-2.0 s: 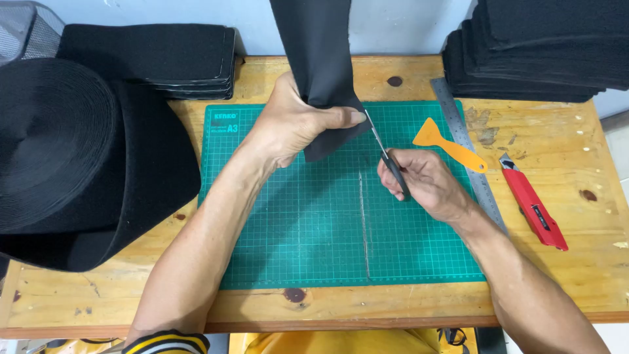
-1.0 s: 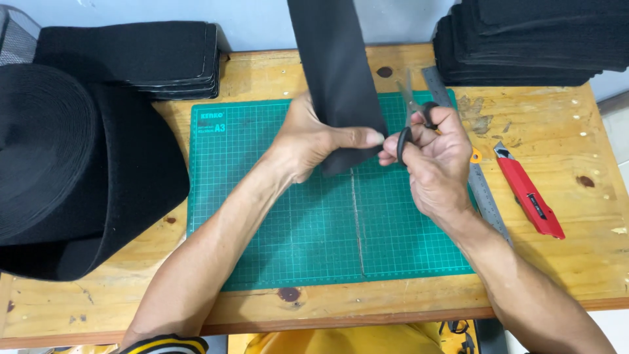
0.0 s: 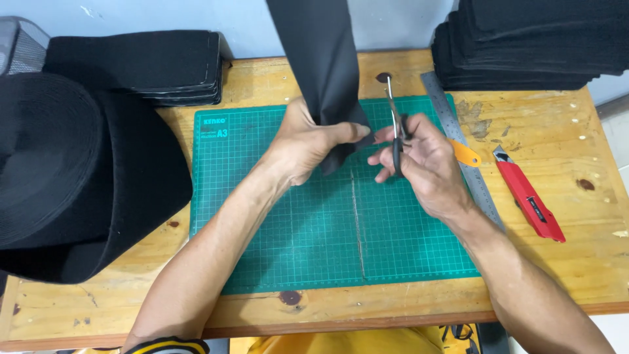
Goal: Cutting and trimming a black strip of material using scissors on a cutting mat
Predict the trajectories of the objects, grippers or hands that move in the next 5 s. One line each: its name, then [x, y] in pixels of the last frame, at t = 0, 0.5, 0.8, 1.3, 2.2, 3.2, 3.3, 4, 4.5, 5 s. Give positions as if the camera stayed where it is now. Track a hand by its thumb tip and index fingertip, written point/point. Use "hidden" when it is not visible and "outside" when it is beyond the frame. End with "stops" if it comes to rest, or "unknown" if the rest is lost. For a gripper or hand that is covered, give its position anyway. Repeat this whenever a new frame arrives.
black rectangular strip of material: [322, 65] [293, 48] [299, 50] [302, 51] [304, 55] [310, 55] [307, 55] [304, 55] [295, 50] [297, 51]
black-handled scissors: [397, 126] [377, 147] [378, 150] [377, 147] [377, 149] [380, 145] [382, 145] [375, 151] stops
left hand: [366, 136]/[358, 116] [346, 108]/[334, 98] [349, 114]/[337, 103] [350, 115]/[340, 108] [352, 117]/[340, 110] [355, 123]/[346, 110] [353, 120]/[344, 110] [350, 119]/[339, 109] [345, 110]/[330, 100] [344, 114]/[331, 103]
right hand: [380, 152]/[389, 139] [372, 172]/[382, 172] [373, 172]/[383, 174] [369, 169]/[378, 176] [367, 169]/[379, 179] [368, 168]/[377, 180] [374, 165]/[380, 177] [365, 171]/[374, 183] [371, 171]/[377, 182] [366, 168]/[377, 185]

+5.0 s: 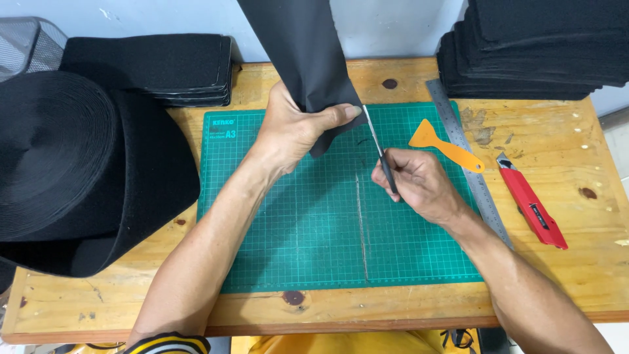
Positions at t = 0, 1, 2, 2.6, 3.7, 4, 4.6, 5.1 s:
black rectangular strip of material: [309, 55] [312, 58] [330, 68] [333, 69] [299, 66] [305, 67] [325, 73] [330, 77]
black-handled scissors: [380, 152] [391, 146] [387, 147] [390, 146] [422, 123] [409, 134] [387, 152] [388, 150]
left hand: [352, 117]/[340, 106] [349, 92]/[331, 79] [360, 109]/[345, 90] [366, 112]/[352, 92] [327, 93]/[320, 81] [334, 83]/[327, 73] [358, 96]/[341, 87] [362, 102]/[349, 93]
right hand: [371, 170]/[383, 188] [387, 165]/[382, 176] [377, 167]/[385, 182] [378, 165]/[385, 181] [432, 143]/[410, 167] [403, 160]/[407, 176] [380, 169]/[383, 185] [380, 170]/[385, 186]

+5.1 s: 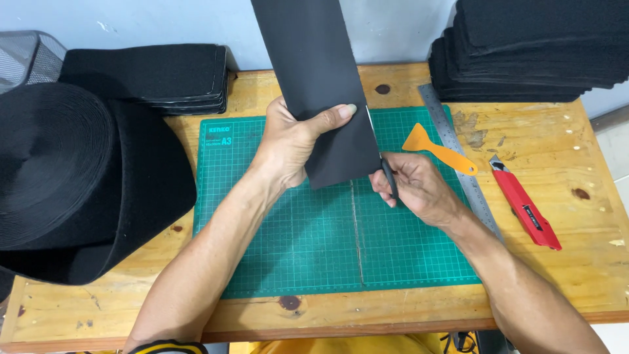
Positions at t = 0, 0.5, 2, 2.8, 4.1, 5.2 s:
black rectangular strip of material: [321, 85] [323, 88] [331, 92] [332, 94] [324, 102] [335, 111]
black-handled scissors: [380, 154] [383, 154] [384, 151] [389, 140] [380, 152] [382, 148]
left hand: [353, 108]/[340, 100] [356, 113]/[340, 102] [359, 120]/[347, 109] [359, 120]/[344, 110] [354, 115]/[337, 101] [359, 123]/[345, 111]
right hand: [373, 174]/[378, 190] [372, 174]/[376, 186] [378, 171]/[380, 182] [381, 162]/[376, 176] [375, 172]/[381, 185] [375, 166]/[385, 184]

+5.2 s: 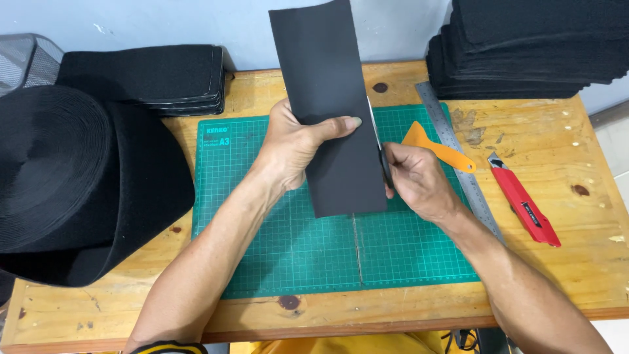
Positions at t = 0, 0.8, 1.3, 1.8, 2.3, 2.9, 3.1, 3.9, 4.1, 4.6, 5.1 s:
black rectangular strip of material: [331, 110] [327, 114] [323, 116] [329, 118] [333, 123] [337, 129] [340, 131] [331, 135] [331, 135] [337, 141] [340, 145]
black-handled scissors: [379, 147] [379, 152] [381, 145] [378, 150] [378, 150] [379, 151] [382, 153] [395, 133] [377, 154] [378, 149] [379, 148]
left hand: [356, 122]/[341, 110] [354, 114]/[338, 106] [346, 109]/[328, 99] [351, 114]/[334, 102] [354, 117]/[338, 106] [356, 121]/[342, 110] [362, 125]/[346, 113] [348, 108]/[329, 97] [346, 107]/[328, 98] [354, 114]/[338, 102] [356, 118]/[340, 107]
right hand: [373, 165]/[383, 183] [363, 176]/[378, 169] [375, 159]/[377, 171] [371, 166]/[384, 186] [369, 165]/[380, 186] [370, 165]/[378, 184] [369, 161]/[379, 182] [386, 145]/[381, 157] [371, 168]/[375, 179] [370, 162]/[383, 183] [372, 161]/[384, 182]

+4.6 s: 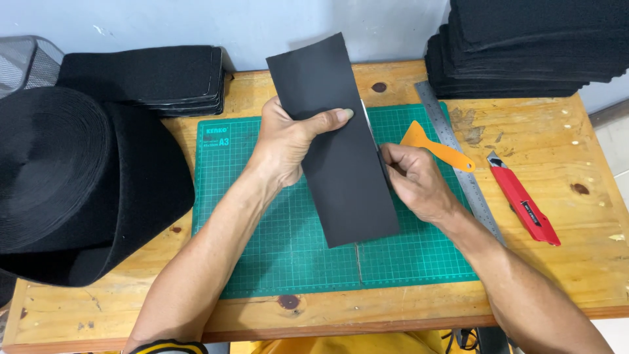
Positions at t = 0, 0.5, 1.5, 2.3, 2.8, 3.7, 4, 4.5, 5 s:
black rectangular strip of material: [335, 140] [338, 144] [337, 152] [341, 159] [343, 162] [344, 159] [342, 168] [344, 173] [346, 175]
left hand: [352, 113]/[336, 101] [354, 117]/[338, 106] [346, 109]/[328, 99] [352, 116]/[336, 105] [354, 120]/[339, 108] [354, 117]/[336, 108] [343, 111]/[323, 100] [349, 113]/[328, 104] [353, 114]/[331, 108]
right hand: [368, 160]/[382, 182] [370, 160]/[382, 181] [363, 183]/[378, 177] [372, 158]/[382, 179] [369, 159]/[381, 181] [362, 172]/[379, 175] [365, 168]/[377, 175] [365, 163]/[370, 179] [367, 162]/[373, 180]

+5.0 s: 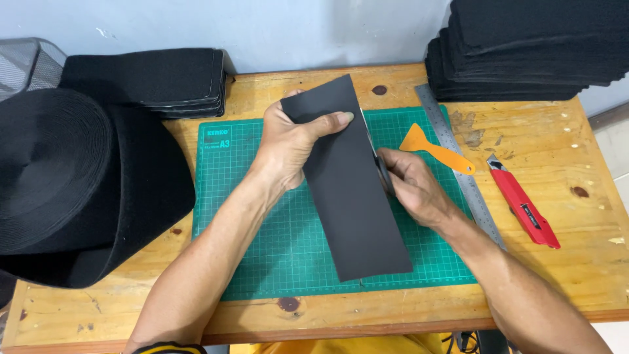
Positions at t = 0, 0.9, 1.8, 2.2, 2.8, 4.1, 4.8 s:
black rectangular strip of material: [346, 177] [350, 182] [349, 189] [351, 193] [356, 201] [355, 204] [358, 208]
black-handled scissors: [376, 155] [384, 144] [373, 157] stops
left hand: [353, 117]/[332, 111] [355, 122]/[334, 115] [346, 117]/[328, 108] [350, 123]/[333, 112] [356, 129]/[347, 112] [356, 123]/[356, 117] [358, 126]/[359, 121]
right hand: [367, 164]/[373, 182] [375, 152]/[379, 177] [364, 167]/[365, 178] stops

